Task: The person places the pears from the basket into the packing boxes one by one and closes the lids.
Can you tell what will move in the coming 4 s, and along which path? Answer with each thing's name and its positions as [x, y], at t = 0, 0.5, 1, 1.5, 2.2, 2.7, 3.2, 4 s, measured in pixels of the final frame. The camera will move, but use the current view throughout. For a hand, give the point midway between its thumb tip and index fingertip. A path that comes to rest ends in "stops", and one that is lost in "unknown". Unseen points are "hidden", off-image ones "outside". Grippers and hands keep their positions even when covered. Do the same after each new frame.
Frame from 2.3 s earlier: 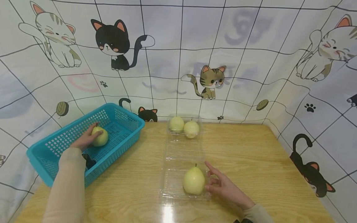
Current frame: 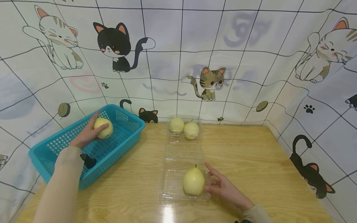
yellow pear: [104, 128] [106, 127] [107, 122] [112, 119] [120, 120] [124, 123] [128, 124] [133, 128]
left hand: [106, 118] [111, 119] [113, 114] [118, 110] [126, 112] [130, 115] [134, 118] [139, 121]

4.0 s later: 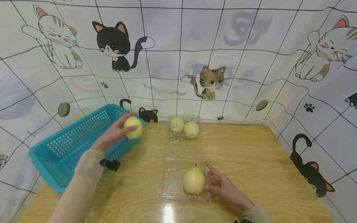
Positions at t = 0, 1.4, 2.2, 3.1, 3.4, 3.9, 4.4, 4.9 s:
yellow pear: [133, 128] [148, 143] [156, 151] [166, 160] [172, 169] [176, 176] [176, 181] [174, 181]
left hand: [139, 120] [155, 137] [163, 145] [175, 156] [182, 164] [186, 172] [186, 176] [183, 177]

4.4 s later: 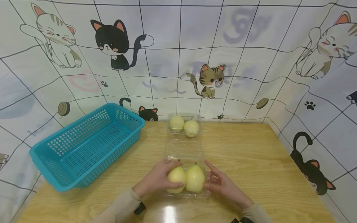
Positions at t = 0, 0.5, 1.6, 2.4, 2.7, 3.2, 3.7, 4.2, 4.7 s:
left hand: [185, 175] [183, 176] [177, 169] [166, 155] [162, 151] [160, 150] [162, 150] [164, 148] [166, 148]
right hand: [208, 173] [208, 173] [208, 173] [208, 173] [207, 172] [207, 170] [208, 159] [207, 149] [205, 146]

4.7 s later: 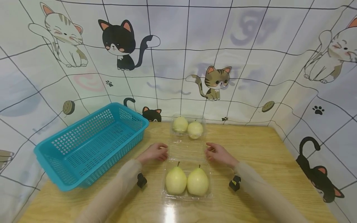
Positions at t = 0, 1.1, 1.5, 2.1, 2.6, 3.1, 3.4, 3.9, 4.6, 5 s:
yellow pear: [176, 180] [177, 188] [177, 190] [177, 190] [177, 186] [178, 180] [178, 177] [178, 174] [180, 170] [179, 170]
clear plastic clamshell box: [187, 178] [188, 184] [188, 186] [189, 186] [189, 182] [189, 176] [189, 174] [189, 171] [190, 167] [190, 167]
yellow pear: [198, 182] [200, 189] [200, 191] [200, 191] [201, 187] [200, 181] [199, 179] [199, 175] [199, 171] [199, 171]

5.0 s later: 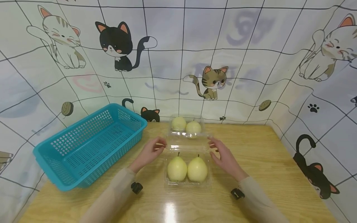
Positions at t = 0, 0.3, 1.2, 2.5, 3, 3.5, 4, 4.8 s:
yellow pear: [177, 169] [177, 169] [177, 169] [178, 166] [178, 160] [177, 154] stops
clear plastic clamshell box: [187, 166] [187, 166] [188, 167] [188, 165] [187, 159] [186, 153] [186, 152] hidden
yellow pear: [197, 170] [197, 170] [197, 170] [197, 166] [197, 160] [195, 154] stops
left hand: [167, 146] [167, 148] [167, 153] [170, 162] [170, 157] [169, 152] [170, 149] unknown
right hand: [212, 145] [214, 149] [216, 159] [211, 167] [209, 160] [208, 155] [209, 153] unknown

